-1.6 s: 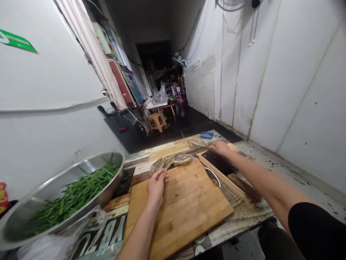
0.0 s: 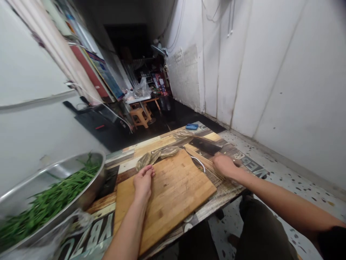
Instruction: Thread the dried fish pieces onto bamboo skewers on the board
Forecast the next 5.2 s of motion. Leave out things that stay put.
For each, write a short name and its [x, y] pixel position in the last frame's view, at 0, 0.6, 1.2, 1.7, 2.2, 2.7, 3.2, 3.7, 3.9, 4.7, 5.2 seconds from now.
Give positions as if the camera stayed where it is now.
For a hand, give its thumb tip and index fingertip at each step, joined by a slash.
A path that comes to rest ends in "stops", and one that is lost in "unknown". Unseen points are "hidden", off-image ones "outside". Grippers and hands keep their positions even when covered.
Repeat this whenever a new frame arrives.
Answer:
flat dried fish piece: [145, 160] [147, 157] [152, 154] [145, 153] [168, 158] [171, 159] [168, 157] [168, 159] [167, 159] [147, 158] [166, 156]
bamboo skewer: hidden hidden [205, 172] [201, 145] [175, 140] [177, 142] [169, 140] [164, 143] [168, 143] [175, 138] [168, 135]
left hand: [151, 170]/[151, 166] [150, 160]/[146, 161] [156, 157]/[155, 159] [137, 153]/[142, 156] [165, 167]/[168, 162] [170, 169]/[173, 166] [173, 167]/[173, 164] [169, 165]/[171, 164] [167, 165]/[169, 166] [144, 160]/[147, 159] [168, 164]/[170, 161]
right hand: [215, 163]/[216, 166] [217, 162]/[216, 165] [213, 178]/[212, 180] [200, 167]/[200, 170] [168, 157]/[171, 160] [175, 161]/[177, 161] [174, 164]/[174, 163] [174, 166]/[173, 165] [175, 165]/[174, 164] [181, 157]/[180, 160] [169, 160]/[169, 163]

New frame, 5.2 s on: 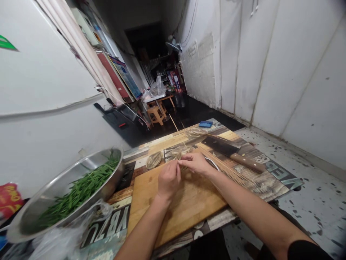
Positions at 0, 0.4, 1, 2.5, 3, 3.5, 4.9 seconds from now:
flat dried fish piece: [176, 157] [180, 157] [150, 159] [171, 180] [172, 184] [174, 188] [144, 158]
bamboo skewer: [179, 134] [175, 135] [185, 139] [183, 150] [189, 151] [189, 154] [178, 169]
left hand: [179, 166]/[181, 162] [181, 166]/[183, 163] [142, 159]/[145, 159] [174, 185]/[164, 175] [167, 179]/[162, 178] [173, 183]/[165, 179] [149, 158]/[148, 160]
right hand: [179, 161]/[179, 164] [186, 163]/[186, 166] [191, 158]/[192, 163] [187, 156]/[184, 157] [189, 152]/[187, 153] [187, 153]/[187, 157] [178, 172]/[176, 169]

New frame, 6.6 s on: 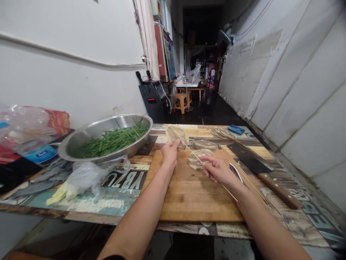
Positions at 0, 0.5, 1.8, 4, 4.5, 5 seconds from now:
flat dried fish piece: [177, 136] [178, 136] [183, 136] hidden [183, 138] [186, 139]
bamboo skewer: [209, 170] [209, 170] [211, 175] [222, 181] [220, 179] [223, 179]

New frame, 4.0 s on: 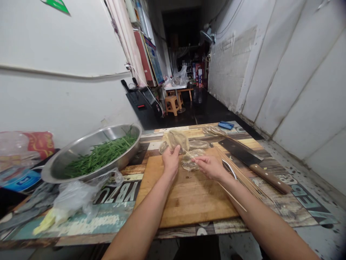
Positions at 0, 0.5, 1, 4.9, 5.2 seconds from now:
flat dried fish piece: hidden [173, 142] [176, 142] [173, 144] [165, 143]
bamboo skewer: hidden hidden hidden [221, 147] [200, 180]
right hand: [193, 161]/[190, 163] [196, 161]/[192, 161] [195, 159]/[191, 162] [221, 162]/[220, 163] [191, 172]/[192, 175]

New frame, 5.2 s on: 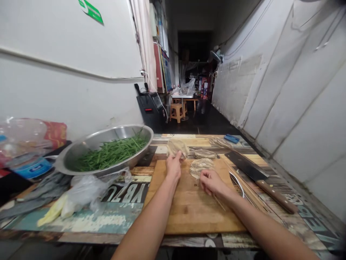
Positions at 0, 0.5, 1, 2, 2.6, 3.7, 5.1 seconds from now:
flat dried fish piece: [177, 149] [183, 148] [185, 148] [190, 151] [196, 150] [191, 149] [195, 156]
bamboo skewer: [209, 189] [214, 182] [217, 188] [218, 189] [223, 190] stops
left hand: [183, 151]/[179, 151] [189, 152]/[185, 151] [190, 152]/[187, 151] [195, 154]/[192, 155] [198, 155]/[197, 155] [195, 153]/[193, 153] [194, 156]/[193, 157]
right hand: [200, 180]/[201, 183] [202, 166]/[197, 164] [204, 169]/[198, 167] [204, 168]/[201, 170] [203, 165]/[200, 162] [202, 165]/[198, 161] [204, 166]/[201, 170]

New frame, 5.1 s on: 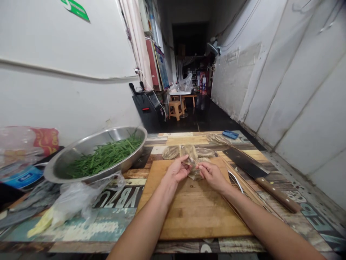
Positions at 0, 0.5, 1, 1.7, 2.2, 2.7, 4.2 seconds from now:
flat dried fish piece: [189, 156] [189, 158] [185, 156] [180, 154] [179, 152] [181, 153] [190, 153]
bamboo skewer: [219, 190] [217, 192] [218, 192] [213, 184] [215, 184] [218, 187] [220, 187]

